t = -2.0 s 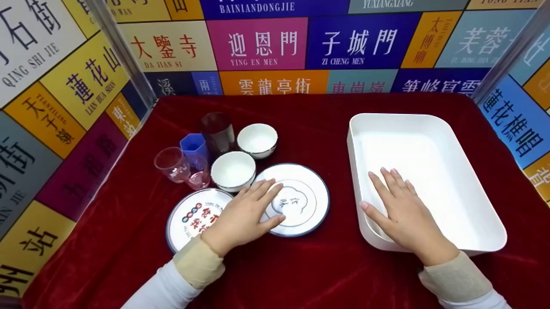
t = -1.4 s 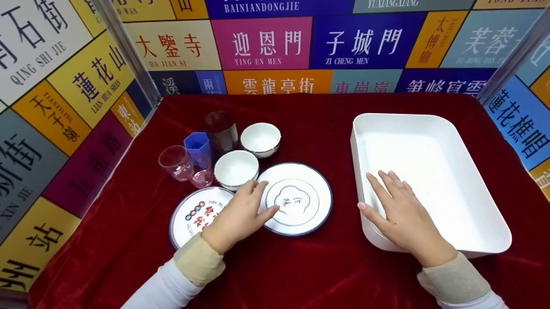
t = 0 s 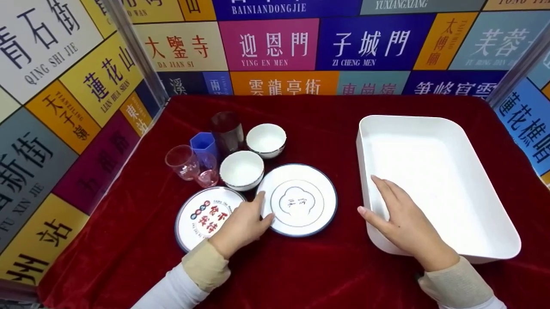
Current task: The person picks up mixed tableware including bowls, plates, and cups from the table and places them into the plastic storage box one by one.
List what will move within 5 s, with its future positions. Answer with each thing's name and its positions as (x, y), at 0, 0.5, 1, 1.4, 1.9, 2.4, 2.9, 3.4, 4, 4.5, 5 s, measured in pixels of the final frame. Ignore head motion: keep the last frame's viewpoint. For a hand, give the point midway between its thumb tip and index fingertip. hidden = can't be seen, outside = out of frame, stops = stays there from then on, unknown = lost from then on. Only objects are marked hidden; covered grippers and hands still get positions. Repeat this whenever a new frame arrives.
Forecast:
large blue-rimmed plate with flower outline: (297, 200) (297, 200) (298, 201) (298, 200) (299, 199) (302, 203) (305, 199) (308, 196) (316, 192) (322, 192) (330, 192)
left hand: (275, 198) (272, 199) (270, 200) (272, 202) (273, 197) (275, 198) (275, 195) (277, 191) (282, 187) (289, 186) (295, 187)
right hand: (371, 188) (370, 189) (371, 189) (371, 189) (371, 190) (365, 191) (362, 190) (362, 184) (359, 177) (366, 174) (375, 176)

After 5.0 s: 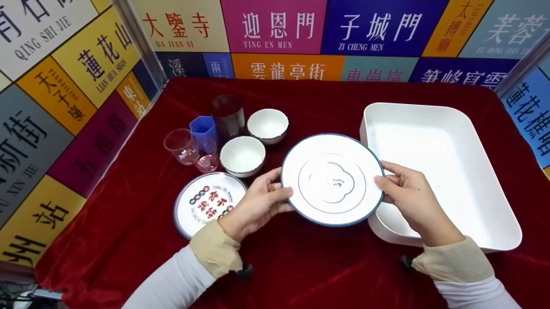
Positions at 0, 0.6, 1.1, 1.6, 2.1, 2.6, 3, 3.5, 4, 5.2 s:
large blue-rimmed plate with flower outline: (333, 180) (345, 182) (361, 181) (379, 179) (404, 174) (423, 176) (430, 181) (433, 187) (429, 190) (423, 201)
left hand: (298, 174) (310, 178) (319, 181) (327, 182) (340, 190) (363, 208) (383, 223) (390, 228) (392, 226) (387, 225)
right hand: (379, 165) (392, 165) (408, 159) (427, 149) (454, 139) (469, 135) (471, 138) (469, 143) (459, 146) (448, 163)

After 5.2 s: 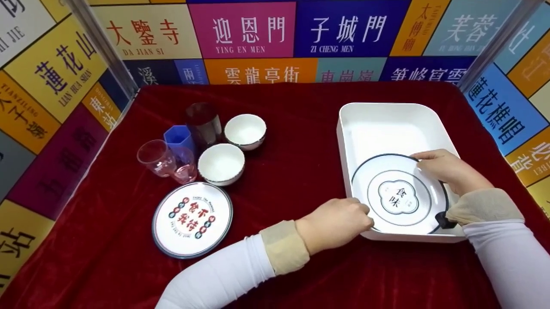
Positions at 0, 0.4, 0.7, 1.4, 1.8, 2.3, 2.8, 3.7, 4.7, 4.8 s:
left hand: (367, 222) (368, 224) (366, 224) (365, 224) (367, 222) (366, 224) (360, 223) (338, 218) (298, 206) (295, 206)
right hand: (420, 158) (420, 163) (418, 164) (417, 158) (408, 155) (400, 154) (392, 155) (379, 156) stops

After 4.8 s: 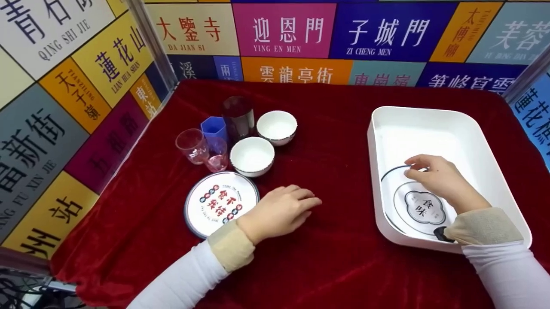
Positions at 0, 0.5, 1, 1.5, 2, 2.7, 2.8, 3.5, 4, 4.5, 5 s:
left hand: (322, 203) (312, 199) (298, 195) (287, 191) (274, 185) (251, 181) (246, 181) (228, 177) (221, 177) (217, 178) (215, 176)

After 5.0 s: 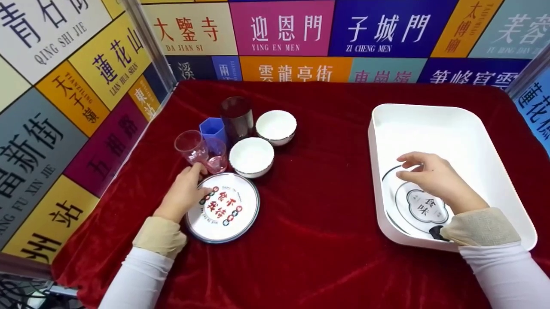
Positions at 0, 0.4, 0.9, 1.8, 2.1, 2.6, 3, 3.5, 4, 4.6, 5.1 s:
small plate with red Chinese characters: (222, 208) (222, 208) (222, 208) (222, 210) (223, 211) (230, 213) (239, 214) (251, 207) (265, 199) (273, 194) (281, 192)
left hand: (215, 178) (213, 181) (212, 186) (211, 191) (213, 192) (221, 193) (230, 192) (239, 186) (250, 179) (258, 176) (265, 174)

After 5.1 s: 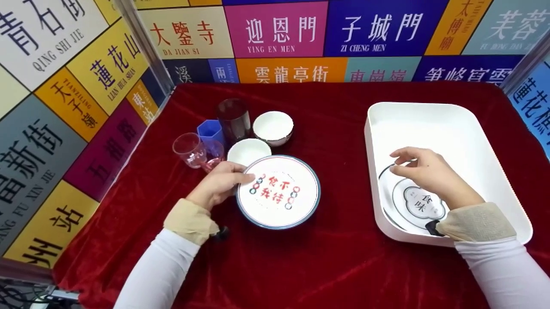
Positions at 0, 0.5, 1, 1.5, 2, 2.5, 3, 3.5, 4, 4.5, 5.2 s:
small plate with red Chinese characters: (278, 191) (285, 191) (292, 189) (307, 186) (316, 184) (327, 182) (337, 181) (344, 180) (352, 179) (359, 177) (369, 177)
left hand: (263, 174) (269, 172) (275, 171) (287, 167) (297, 164) (307, 163) (316, 162) (322, 161) (329, 161) (336, 161) (344, 160)

